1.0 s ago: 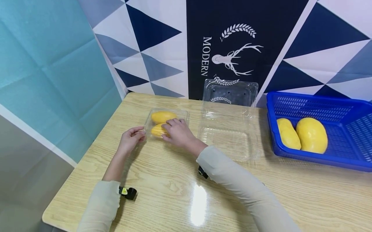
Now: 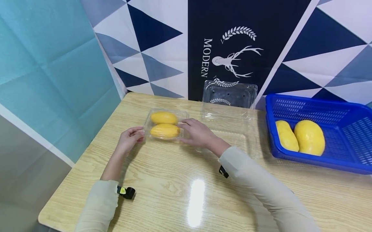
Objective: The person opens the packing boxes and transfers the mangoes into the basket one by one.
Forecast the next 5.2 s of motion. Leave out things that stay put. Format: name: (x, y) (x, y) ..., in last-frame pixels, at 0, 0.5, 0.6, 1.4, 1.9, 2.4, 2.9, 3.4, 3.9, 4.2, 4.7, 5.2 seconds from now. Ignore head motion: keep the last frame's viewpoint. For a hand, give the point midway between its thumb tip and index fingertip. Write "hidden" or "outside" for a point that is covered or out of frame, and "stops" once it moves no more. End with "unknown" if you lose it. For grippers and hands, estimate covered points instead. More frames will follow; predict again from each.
small clear plastic clamshell box: (166, 124) (166, 124) (166, 124) (166, 124) (166, 124) (166, 124) (166, 123) (166, 123) (166, 123) (165, 122) (166, 120) (167, 117)
left hand: (149, 131) (149, 131) (149, 131) (149, 131) (149, 131) (149, 131) (148, 129) (148, 117) (148, 112) (149, 108) (150, 100) (153, 100)
right hand: (184, 132) (184, 132) (184, 132) (184, 132) (184, 133) (185, 133) (184, 127) (184, 123) (186, 115) (190, 109) (194, 104) (195, 103)

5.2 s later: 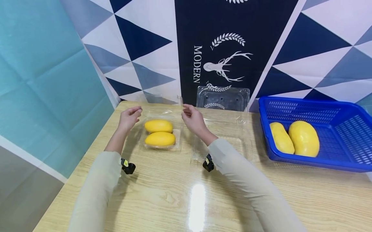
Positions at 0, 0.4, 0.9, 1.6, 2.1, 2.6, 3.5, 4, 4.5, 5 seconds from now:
left hand: (146, 108) (150, 111) (152, 113) (153, 115) (150, 116) (146, 122) (148, 128) stops
right hand: (188, 109) (189, 110) (188, 113) (188, 115) (188, 116) (187, 117) (176, 121) (168, 122) (165, 123) (164, 124)

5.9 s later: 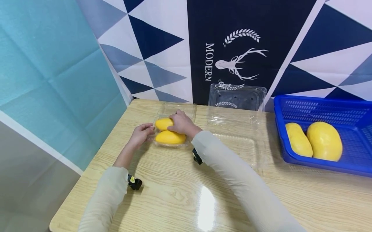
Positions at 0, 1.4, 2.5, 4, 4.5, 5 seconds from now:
yellow mango: (168, 124) (168, 124) (167, 123) (169, 118) (171, 118) (175, 120)
right hand: (174, 123) (171, 123) (172, 121) (175, 115) (177, 115) (182, 116)

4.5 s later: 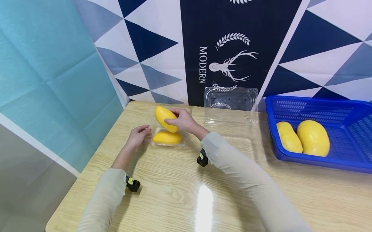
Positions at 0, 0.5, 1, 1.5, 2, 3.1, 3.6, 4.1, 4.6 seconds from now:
yellow mango: (167, 119) (171, 121) (179, 121) (186, 119) (192, 117) (203, 114) (208, 114) (212, 114) (216, 113)
right hand: (172, 116) (177, 117) (185, 117) (191, 115) (198, 113) (209, 111) (214, 110) (219, 109) (223, 108)

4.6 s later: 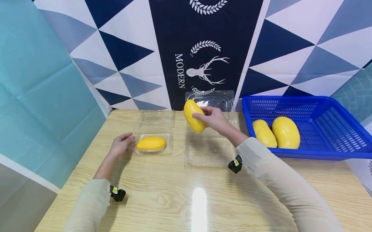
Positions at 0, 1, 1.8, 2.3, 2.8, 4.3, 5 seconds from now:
yellow mango: (195, 116) (204, 115) (212, 113) (217, 113) (221, 113) (239, 113) (251, 113)
right hand: (201, 111) (212, 109) (219, 107) (224, 107) (229, 107) (247, 107) (262, 107)

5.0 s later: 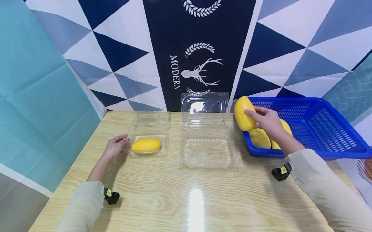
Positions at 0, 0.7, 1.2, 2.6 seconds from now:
yellow mango: (245, 114) (256, 113) (264, 115) (284, 118)
right hand: (256, 108) (268, 107) (275, 109) (296, 114)

